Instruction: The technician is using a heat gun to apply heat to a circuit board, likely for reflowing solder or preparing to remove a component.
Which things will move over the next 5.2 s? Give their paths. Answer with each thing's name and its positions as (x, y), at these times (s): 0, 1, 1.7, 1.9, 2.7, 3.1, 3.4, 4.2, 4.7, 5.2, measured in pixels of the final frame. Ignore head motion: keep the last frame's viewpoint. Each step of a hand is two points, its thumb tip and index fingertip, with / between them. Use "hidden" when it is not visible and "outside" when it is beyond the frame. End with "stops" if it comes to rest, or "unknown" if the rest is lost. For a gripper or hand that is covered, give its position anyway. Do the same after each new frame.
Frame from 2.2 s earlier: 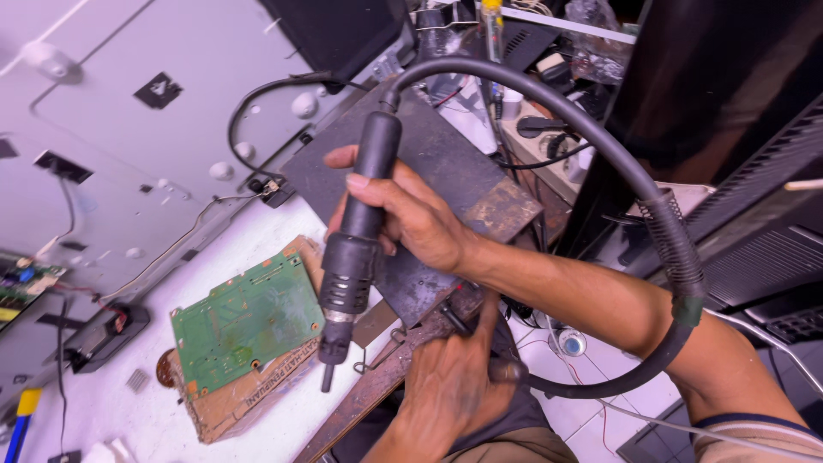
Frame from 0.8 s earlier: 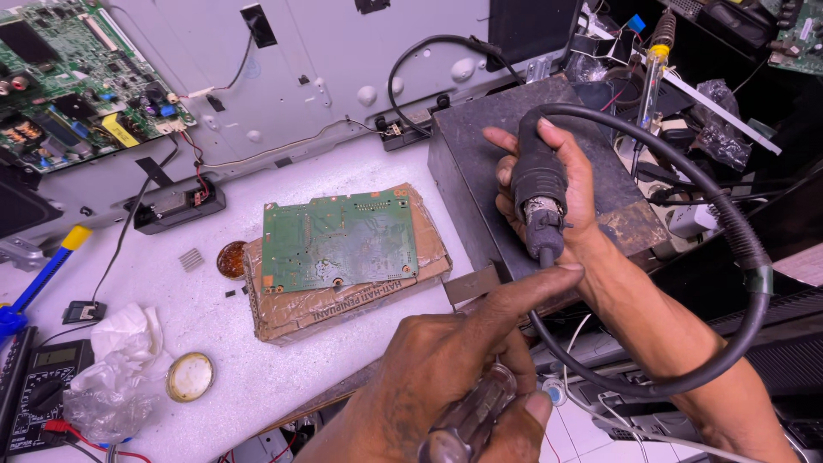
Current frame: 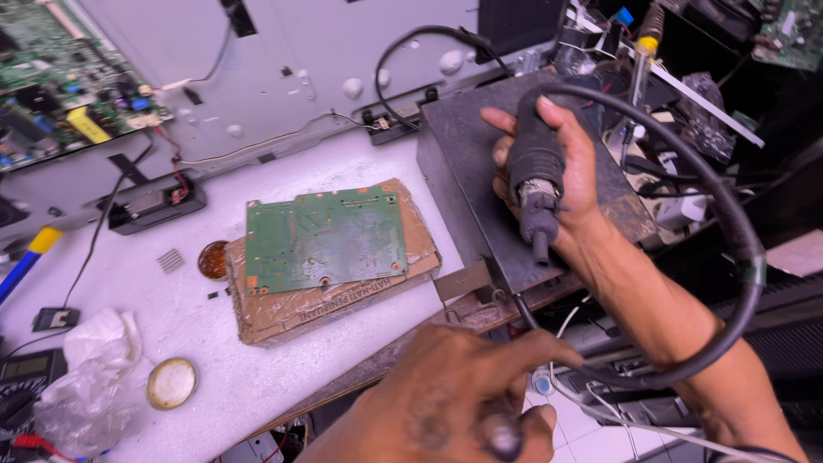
black heat gun: (536, 165) (539, 162) (543, 159) (543, 159) (544, 159) (541, 161) (536, 168) (547, 179) (549, 172) (540, 169)
screwdriver with clear handle and red collar: (499, 428) (626, 339) (629, 336) (630, 336) (627, 340) (593, 381) (531, 374) (538, 359) (601, 331) (603, 325)
left hand: (537, 421)/(580, 364) (597, 339)/(590, 331) (598, 338)/(592, 332) (598, 339)/(595, 328) (593, 337)/(590, 331) (563, 365)/(557, 323) (506, 337)/(523, 302) (503, 344)/(532, 292) (561, 314)/(591, 273) (565, 303)/(576, 301)

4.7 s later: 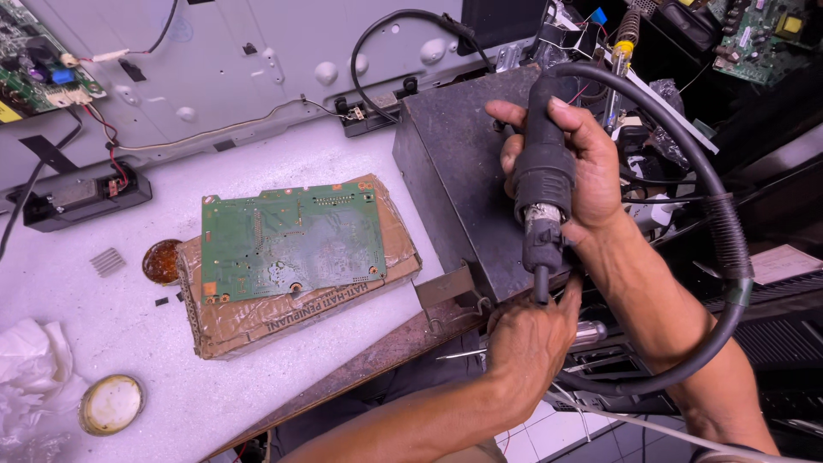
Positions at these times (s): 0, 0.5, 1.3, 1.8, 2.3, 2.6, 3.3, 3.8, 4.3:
black heat gun: (544, 177) (535, 174) (542, 166) (554, 158) (492, 166) (431, 149) (335, 193) (334, 190) (342, 197)
screwdriver with clear handle and red collar: (579, 334) (578, 326) (569, 313) (503, 334) (523, 403) (305, 361) (78, 317) (116, 320) (8, 367)
left hand: (540, 317)/(570, 276) (543, 305)/(552, 302) (541, 301)/(559, 271) (547, 298)/(548, 284) (492, 399)/(520, 329) (324, 377)/(332, 373) (104, 281)/(144, 240) (145, 282)/(159, 253) (44, 308)/(25, 276)
right hand: (555, 105)/(489, 112) (548, 103)/(493, 112) (553, 101)/(490, 109) (562, 98)/(490, 106) (519, 104)/(461, 104) (454, 101)/(427, 89) (341, 195)/(340, 147) (344, 194)/(351, 151) (367, 185)/(366, 148)

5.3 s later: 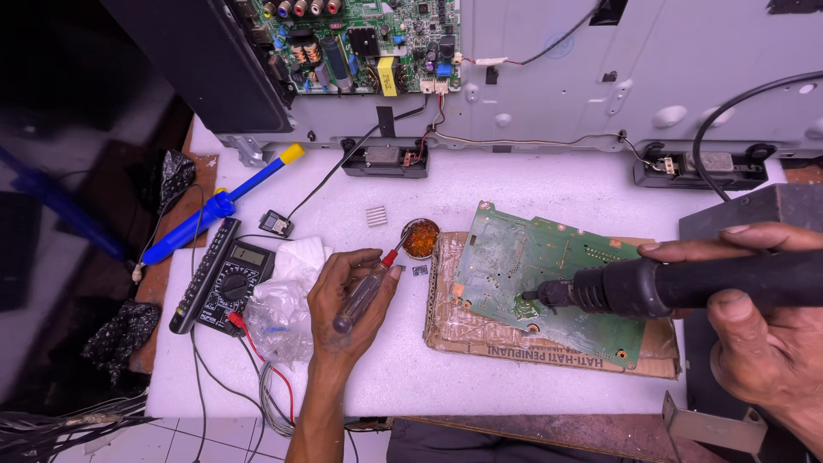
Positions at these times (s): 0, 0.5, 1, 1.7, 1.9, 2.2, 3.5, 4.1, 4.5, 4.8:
black heat gun: (675, 284) (681, 283) (691, 280) (756, 255) (758, 252) (759, 256) (785, 310) (790, 312) (767, 297) (778, 294)
screwdriver with clear handle and red collar: (365, 292) (361, 296) (357, 325) (483, 382) (481, 387) (489, 380) outside (521, 454) outside outside
left hand: (396, 271)/(378, 256) (393, 273)/(376, 258) (390, 307)/(369, 285) (479, 414)/(503, 398) (478, 414)/(501, 404) (485, 410)/(508, 394) outside outside/(585, 459) outside outside
right hand: (724, 300)/(666, 260) (729, 294)/(673, 258) (744, 288)/(743, 242) outside/(822, 212) outside/(820, 212) outside/(814, 212) outside/(816, 222) outside/(816, 220) outside/(780, 201) outside/(778, 200)

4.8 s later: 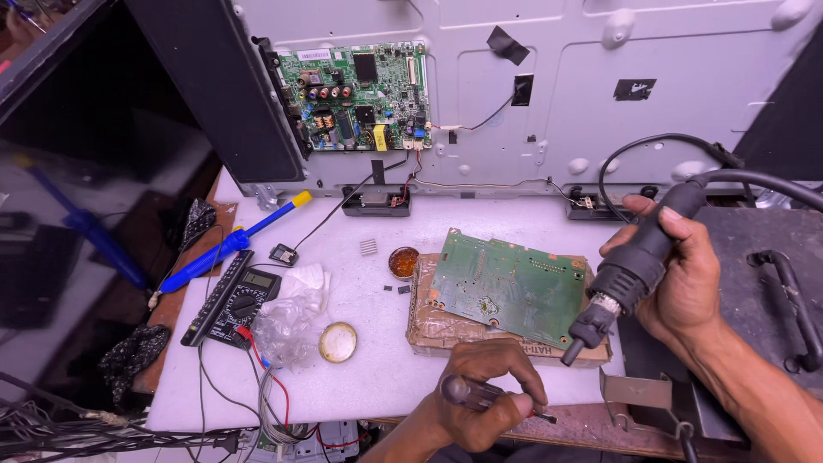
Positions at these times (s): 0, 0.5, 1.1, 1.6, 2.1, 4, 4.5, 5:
black heat gun: (637, 264) (718, 252) (734, 248) (790, 290) (750, 279) (683, 261) (706, 290) (728, 317)
screwdriver with clear handle and red collar: (482, 396) (536, 408) (616, 453) outside outside outside (406, 432) (319, 290)
left hand: (527, 398)/(541, 401) (601, 421)/(626, 419) outside/(769, 451) outside outside outside (409, 453)/(418, 408) (336, 302)/(319, 264)
right hand: (669, 215)/(627, 204) (728, 189)/(644, 185) (754, 185)/(668, 180) outside/(744, 203) (819, 220)/(729, 205) (775, 223)/(704, 229) unknown

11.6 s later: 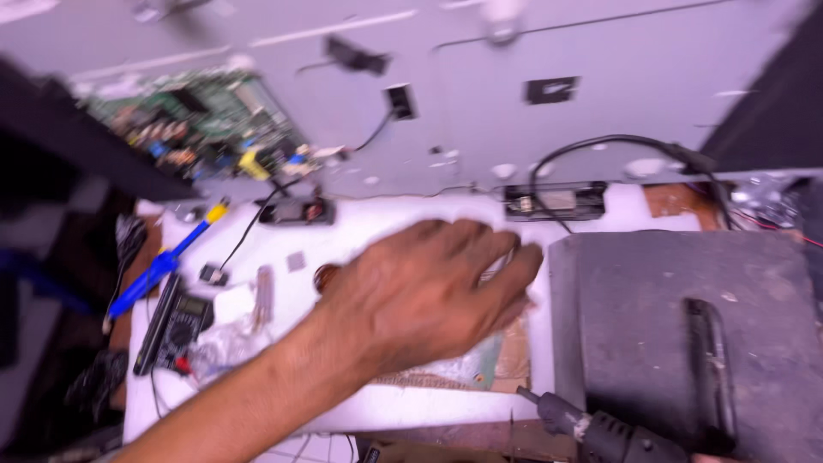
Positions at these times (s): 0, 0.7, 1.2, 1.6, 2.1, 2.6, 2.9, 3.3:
black heat gun: hidden hidden (675, 340) (605, 382) (579, 396) (591, 409) (615, 421) hidden
left hand: (540, 292)/(541, 248) outside/(347, 454) outside outside/(388, 459) outside/(393, 447) outside/(398, 448) (404, 461)/(402, 450) outside/(404, 447)

